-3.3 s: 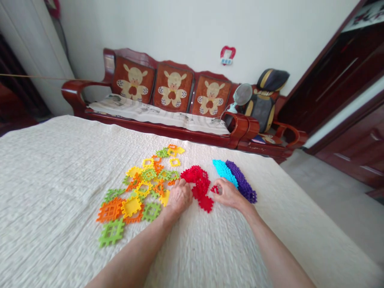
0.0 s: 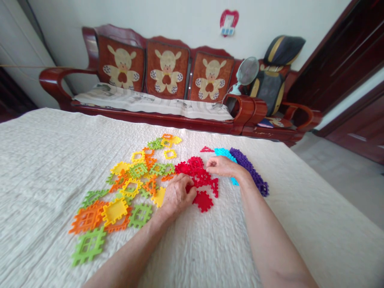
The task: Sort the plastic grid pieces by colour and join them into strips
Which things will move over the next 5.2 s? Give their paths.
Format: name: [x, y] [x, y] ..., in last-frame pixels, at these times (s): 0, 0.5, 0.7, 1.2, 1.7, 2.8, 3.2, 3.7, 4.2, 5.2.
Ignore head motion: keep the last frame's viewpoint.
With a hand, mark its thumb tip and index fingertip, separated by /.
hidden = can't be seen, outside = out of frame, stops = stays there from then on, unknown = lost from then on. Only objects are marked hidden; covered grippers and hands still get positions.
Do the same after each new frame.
red triangular grid piece: hidden [202, 166] [214, 157] [205, 159] [205, 162] [203, 150] stops
red triangular grid piece: [215, 188] [215, 188] [215, 188] [215, 188] [215, 188] [215, 188] [215, 188] [215, 188] [211, 178] [213, 181]
left hand: [191, 188]/[193, 188] [189, 180]/[190, 176] [188, 181]/[191, 175] [190, 185]/[196, 184] [190, 184]/[196, 183] [189, 185]/[196, 183] [188, 183]/[194, 179] [174, 173]/[177, 165] [175, 172]/[179, 167] [178, 174]/[181, 169]
right hand: [209, 170]/[208, 171] [203, 168]/[200, 167] [218, 156]/[214, 155] [207, 158]/[205, 159] [206, 167]/[199, 157] [206, 152]/[201, 151] [205, 152]/[198, 145] [205, 184]/[201, 177] [206, 178]/[204, 172] [213, 188]/[210, 171]

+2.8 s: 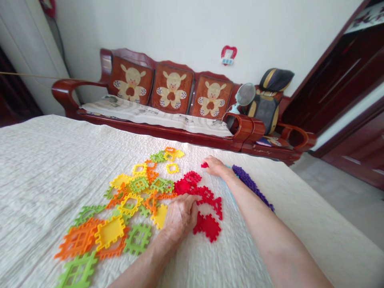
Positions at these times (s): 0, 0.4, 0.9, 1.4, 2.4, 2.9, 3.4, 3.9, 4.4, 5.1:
red triangular grid piece: [218, 207] [218, 207] [218, 207] [214, 197] [216, 200] [227, 193] [210, 180] [209, 165] [205, 165] hidden
left hand: [192, 204]/[200, 202] [191, 202]/[197, 198] [177, 189]/[180, 182] [179, 189]/[182, 184] [181, 191]/[184, 185] [182, 193]/[186, 185] stops
right hand: [208, 168]/[203, 167] [208, 168]/[201, 160] [209, 204]/[205, 196] [209, 197]/[207, 189] [217, 209]/[214, 189] [225, 198]/[223, 188] [215, 185]/[204, 175] [211, 168]/[207, 164] [206, 168]/[203, 160] [191, 178]/[192, 169]

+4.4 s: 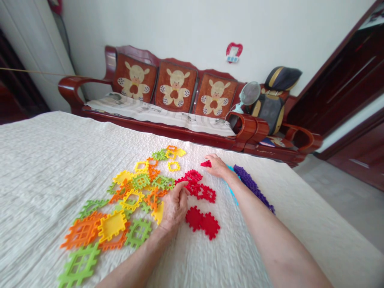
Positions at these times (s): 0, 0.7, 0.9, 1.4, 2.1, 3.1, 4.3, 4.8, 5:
small red grid piece: [193, 175] [193, 175] [193, 175] [207, 165] [208, 165] hidden hidden hidden hidden
red openwork grid piece: hidden hidden hidden [193, 176] [193, 176] [193, 174] [208, 166] stops
right hand: [207, 167]/[204, 159] [192, 176]/[194, 167] [192, 179]/[191, 172] [210, 170]/[205, 157] [211, 171]/[207, 159] [191, 178]/[192, 171] [213, 172]/[207, 158] [196, 177]/[191, 168] [194, 184]/[187, 175]

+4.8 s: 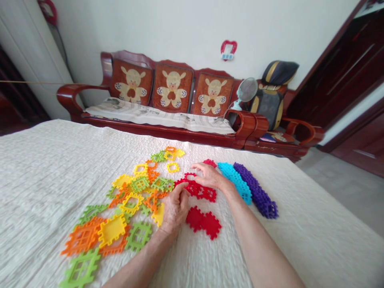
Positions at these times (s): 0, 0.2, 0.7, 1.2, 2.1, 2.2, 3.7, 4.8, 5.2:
red square frame piece: [190, 177] [191, 178] [207, 163] [212, 163] [209, 163] [209, 164] [210, 167] [210, 167] hidden
red square frame piece: [210, 194] [210, 194] [210, 194] [210, 194] [210, 194] [210, 194] [214, 190] [217, 185] [210, 167]
left hand: [184, 193]/[188, 186] [184, 193]/[189, 186] [184, 192]/[188, 185] [184, 193]/[188, 186] [185, 193]/[189, 186] [185, 193]/[189, 186] [215, 258]/[212, 260] [211, 225]/[220, 223] [210, 222]/[219, 222]
right hand: [195, 177]/[190, 168] [193, 184]/[187, 176] [205, 169]/[203, 157] [210, 164]/[211, 155] [207, 164]/[211, 162] [207, 164]/[211, 162] [212, 196]/[214, 183] [214, 189]/[219, 176] [209, 170]/[213, 160]

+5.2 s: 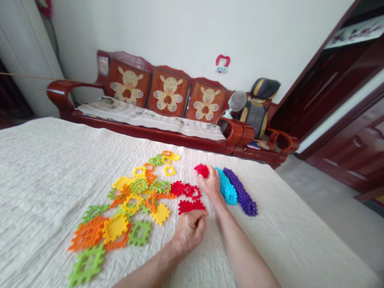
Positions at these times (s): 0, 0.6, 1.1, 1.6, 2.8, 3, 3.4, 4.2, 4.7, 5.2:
red square frame piece: [196, 193] [196, 193] [187, 186] [194, 176] [207, 183] [205, 173] [205, 173] [204, 172] hidden hidden
red square frame piece: hidden hidden hidden [196, 193] [196, 193] [196, 193] [196, 193] [199, 191] [204, 176] [204, 171]
left hand: [203, 219]/[210, 219] [203, 216]/[209, 216] [197, 206]/[201, 211] [197, 206]/[200, 213] [198, 206]/[201, 212] [199, 207]/[202, 212] [198, 206]/[201, 212] [198, 207]/[201, 213] stops
right hand: [202, 174]/[206, 166] [201, 174]/[207, 166] [181, 186]/[182, 186] [198, 173]/[196, 176] [205, 186]/[207, 176] [203, 177]/[208, 168] [202, 174]/[208, 167] [200, 188]/[200, 190] [209, 175]/[205, 172] [199, 180]/[195, 178]

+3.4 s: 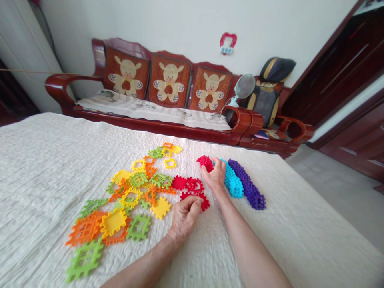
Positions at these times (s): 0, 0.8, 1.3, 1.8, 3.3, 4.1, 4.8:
red square frame piece: [198, 186] [201, 184] [207, 168] [207, 163] hidden hidden hidden
red square window piece: [191, 184] [191, 184] [191, 184] [191, 184] [204, 176] [208, 168] [208, 168]
solid red square piece: [179, 183] [179, 183] [179, 183] [179, 183] [179, 183] [179, 183] [188, 180]
left hand: [199, 200]/[203, 207] [200, 201]/[203, 207] [200, 201]/[203, 208] [200, 199]/[202, 210] [200, 200]/[201, 211] [190, 193]/[195, 204] [189, 193]/[196, 204]
right hand: [205, 166]/[212, 158] [203, 181]/[203, 183] [213, 168]/[208, 164] [201, 173]/[198, 170] [206, 182]/[202, 170] [198, 182]/[193, 176] [194, 176]/[192, 176]

